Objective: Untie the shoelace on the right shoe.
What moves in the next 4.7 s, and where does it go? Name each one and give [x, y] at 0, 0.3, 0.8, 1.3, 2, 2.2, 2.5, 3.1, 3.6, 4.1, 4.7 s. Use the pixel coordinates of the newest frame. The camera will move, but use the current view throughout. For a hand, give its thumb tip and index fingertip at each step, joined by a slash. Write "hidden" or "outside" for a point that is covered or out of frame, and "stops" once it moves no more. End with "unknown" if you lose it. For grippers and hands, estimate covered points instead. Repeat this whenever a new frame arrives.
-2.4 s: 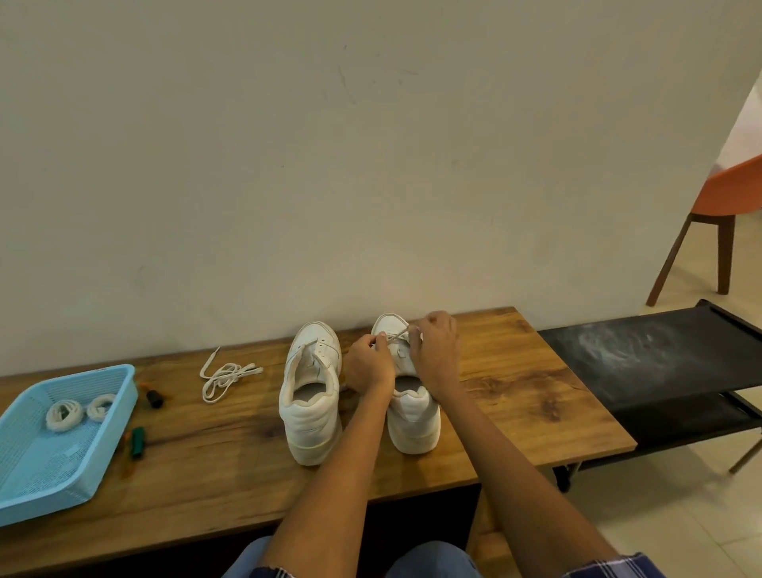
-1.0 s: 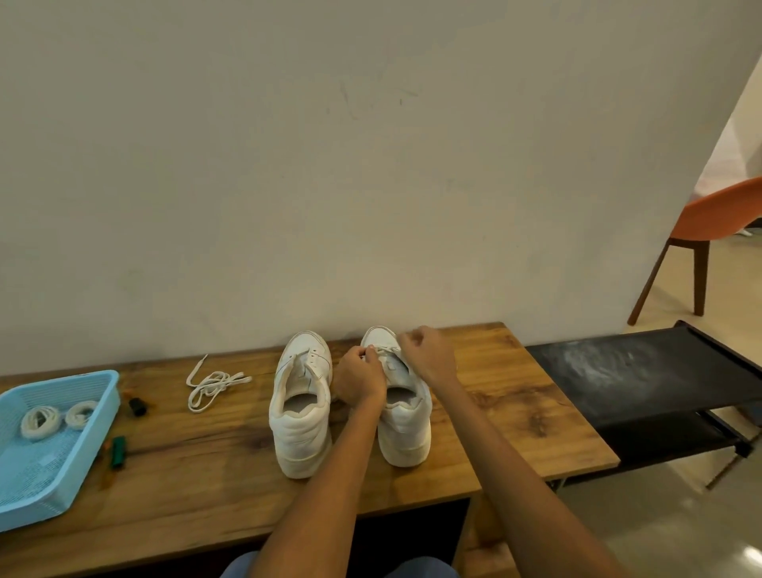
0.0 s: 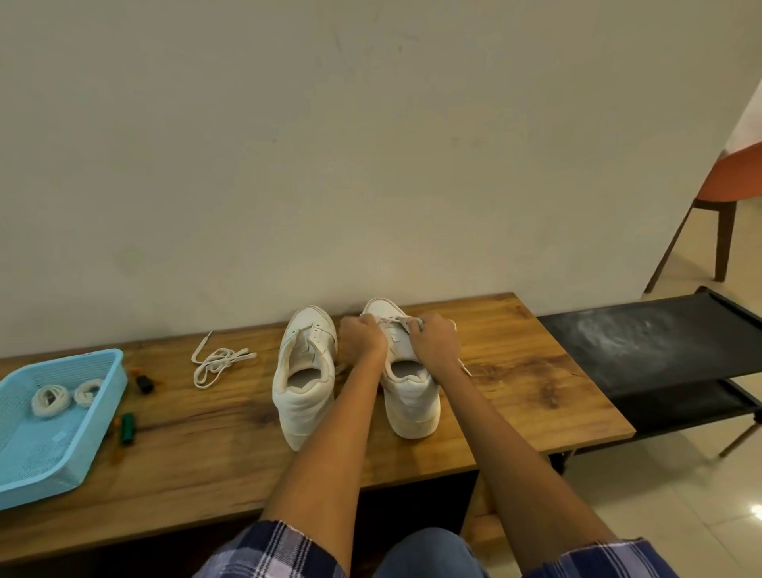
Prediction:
white shoelace: [398, 321] [398, 320] [371, 321] [402, 321] [397, 324] [401, 311] [381, 321] [370, 371] [395, 322] stops
left hand: [358, 315]/[360, 325] [386, 315]/[380, 300] [321, 321]/[329, 311] [401, 318]/[390, 327] [401, 321]/[378, 332] [393, 289]/[399, 298] [342, 271]/[361, 279] [367, 304]/[359, 301] [380, 320]/[377, 326] [374, 321]/[374, 324] [373, 321]/[376, 322]
right hand: [416, 317]/[417, 335] [415, 317]/[416, 337] [414, 317]/[414, 334] [414, 317]/[413, 333] [415, 316]/[415, 330] [415, 317]/[416, 333] [413, 315]/[414, 330] [412, 317]/[413, 331] [411, 318]/[404, 296] [404, 312]/[407, 309] [417, 301]/[418, 297]

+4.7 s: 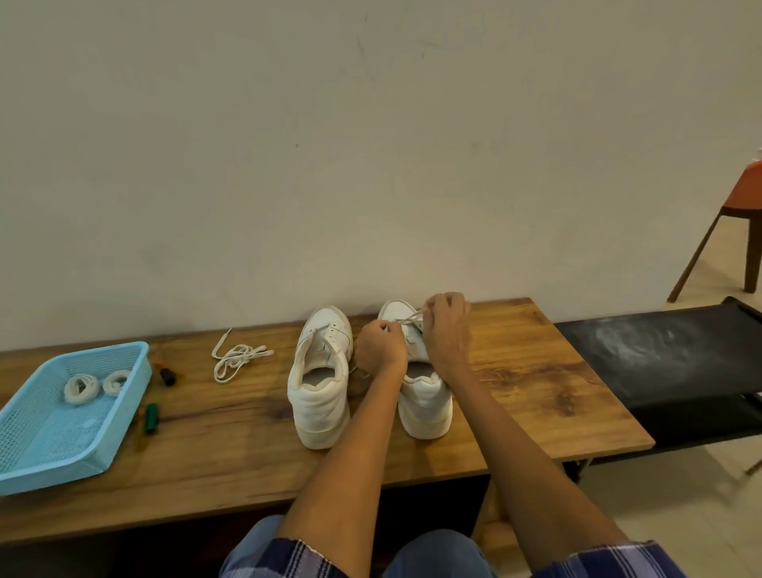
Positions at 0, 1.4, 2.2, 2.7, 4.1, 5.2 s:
white shoelace: [411, 318] [408, 322] [409, 324] [431, 326] [428, 315] [418, 315]
left hand: [388, 322]/[391, 324] [388, 323]/[394, 326] [388, 323]/[394, 325] [388, 323]/[394, 326] [410, 313]/[403, 305] [408, 311]/[411, 309]
right hand: [432, 303]/[433, 300] [418, 310]/[419, 313] [422, 305]/[433, 294] [470, 294]/[464, 299] [431, 315]/[430, 331] [432, 316]/[433, 332]

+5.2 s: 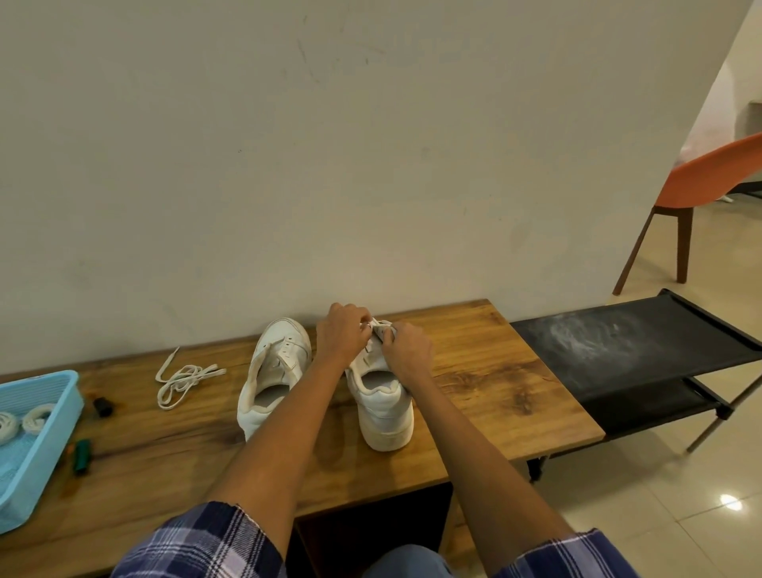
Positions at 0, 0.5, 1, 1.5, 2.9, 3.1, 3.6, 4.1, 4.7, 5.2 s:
white shoelace: [376, 323] [377, 325] [374, 325] [377, 323] [381, 323] [368, 318] [375, 327] [350, 315] [366, 330] [339, 340]
left hand: [366, 319]/[369, 317] [362, 320]/[358, 318] [353, 309]/[359, 306] [362, 324]/[362, 320] [367, 314]/[361, 319] [335, 288]/[334, 293] [371, 327]/[355, 319] [318, 301]/[321, 302] [325, 301]/[333, 306] [334, 291]/[343, 301]
right hand: [390, 324]/[392, 339] [387, 324]/[391, 340] [391, 324]/[388, 342] [390, 322]/[391, 340] [393, 321]/[393, 336] [394, 323]/[395, 340] [390, 324]/[392, 340] [394, 323]/[395, 338] [388, 325]/[390, 340] [389, 327]/[394, 323]

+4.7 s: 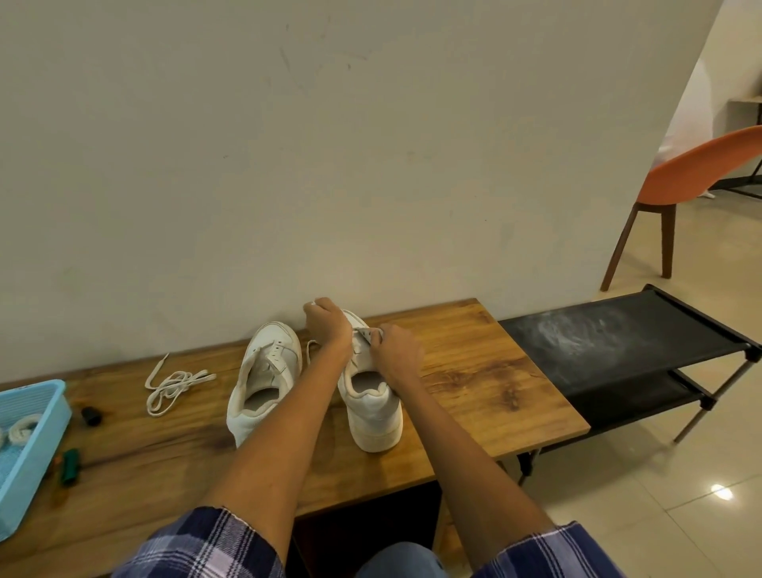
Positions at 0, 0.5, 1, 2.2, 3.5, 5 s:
white shoelace: [355, 331] [329, 342] [382, 298] [381, 321] [358, 320] [353, 323]
left hand: [314, 304]/[322, 309] [322, 294]/[331, 303] [379, 259]/[375, 263] [343, 336]/[334, 349] [346, 335]/[339, 344] [341, 334]/[336, 342]
right hand: [377, 326]/[380, 341] [378, 328]/[383, 325] [382, 286]/[366, 276] [379, 309]/[376, 309] [359, 330]/[365, 324] [354, 323]/[360, 323]

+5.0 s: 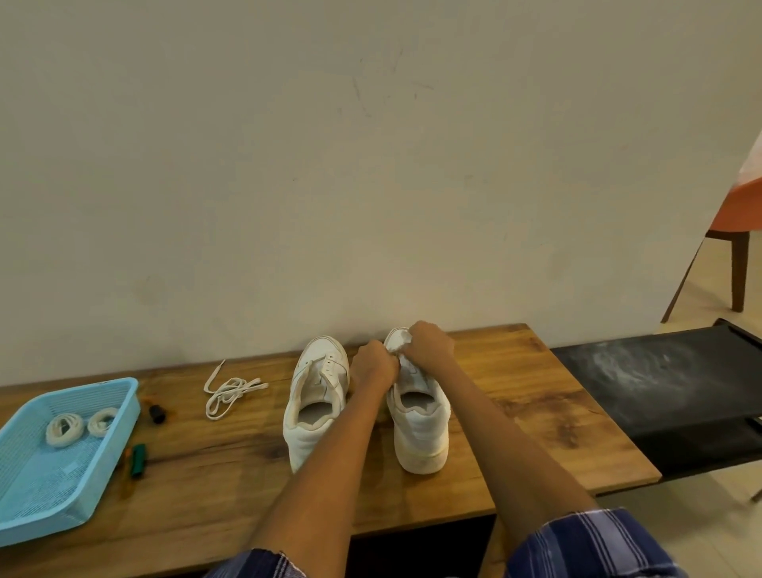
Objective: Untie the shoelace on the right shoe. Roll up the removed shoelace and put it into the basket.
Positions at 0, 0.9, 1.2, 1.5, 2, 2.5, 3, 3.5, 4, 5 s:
white shoelace: [402, 342] [406, 347] [428, 337] [455, 329] [462, 313] [340, 305] [231, 420] [227, 449] [198, 462] [235, 427]
left hand: [391, 353]/[384, 360] [393, 354]/[388, 358] [394, 355]/[389, 362] [391, 357]/[386, 362] [402, 343]/[387, 353] [321, 297]/[329, 318] [195, 373]/[216, 383] [211, 335]/[227, 354] [178, 280]/[204, 279] [176, 267]/[200, 259]
right hand: [404, 342]/[410, 342] [418, 342]/[414, 338] [428, 343]/[429, 339] [456, 334]/[454, 329] [460, 309]/[459, 315] [331, 280]/[334, 294] [196, 354]/[235, 340] [229, 353]/[216, 333] [219, 311]/[188, 311] [189, 311]/[186, 335]

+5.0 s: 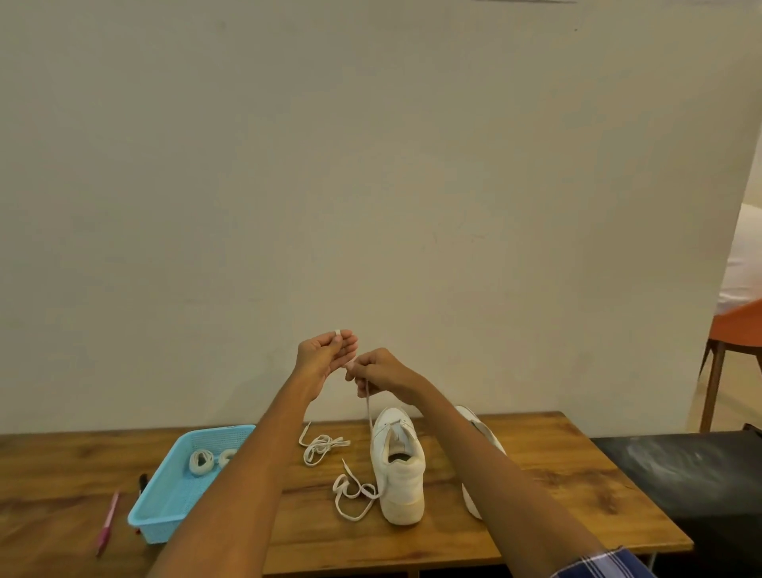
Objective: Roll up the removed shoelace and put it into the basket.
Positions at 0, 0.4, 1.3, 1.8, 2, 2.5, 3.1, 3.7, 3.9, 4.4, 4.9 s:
white shoelace: [368, 447] [365, 447] [381, 437] [334, 452] [347, 440] [359, 436] [365, 433] [364, 434] [368, 438] [386, 413] [385, 405]
left hand: [340, 339]/[350, 336] [346, 348]/[353, 343] [361, 359]/[372, 362] [348, 342]/[358, 344] [344, 338]/[357, 339] [336, 353]/[352, 342] [347, 356]/[359, 344] [336, 359]/[347, 344] [340, 371]/[354, 362] [345, 370]/[355, 369] [352, 363]/[365, 369]
right hand: [349, 366]/[347, 380] [356, 350]/[346, 360] [366, 346]/[360, 351] [357, 376]/[342, 362] [349, 374]/[338, 369] [347, 384]/[338, 395] [355, 396]/[344, 407] [339, 388]/[335, 406] [347, 367]/[344, 384] [362, 333]/[362, 350] [366, 332]/[364, 345]

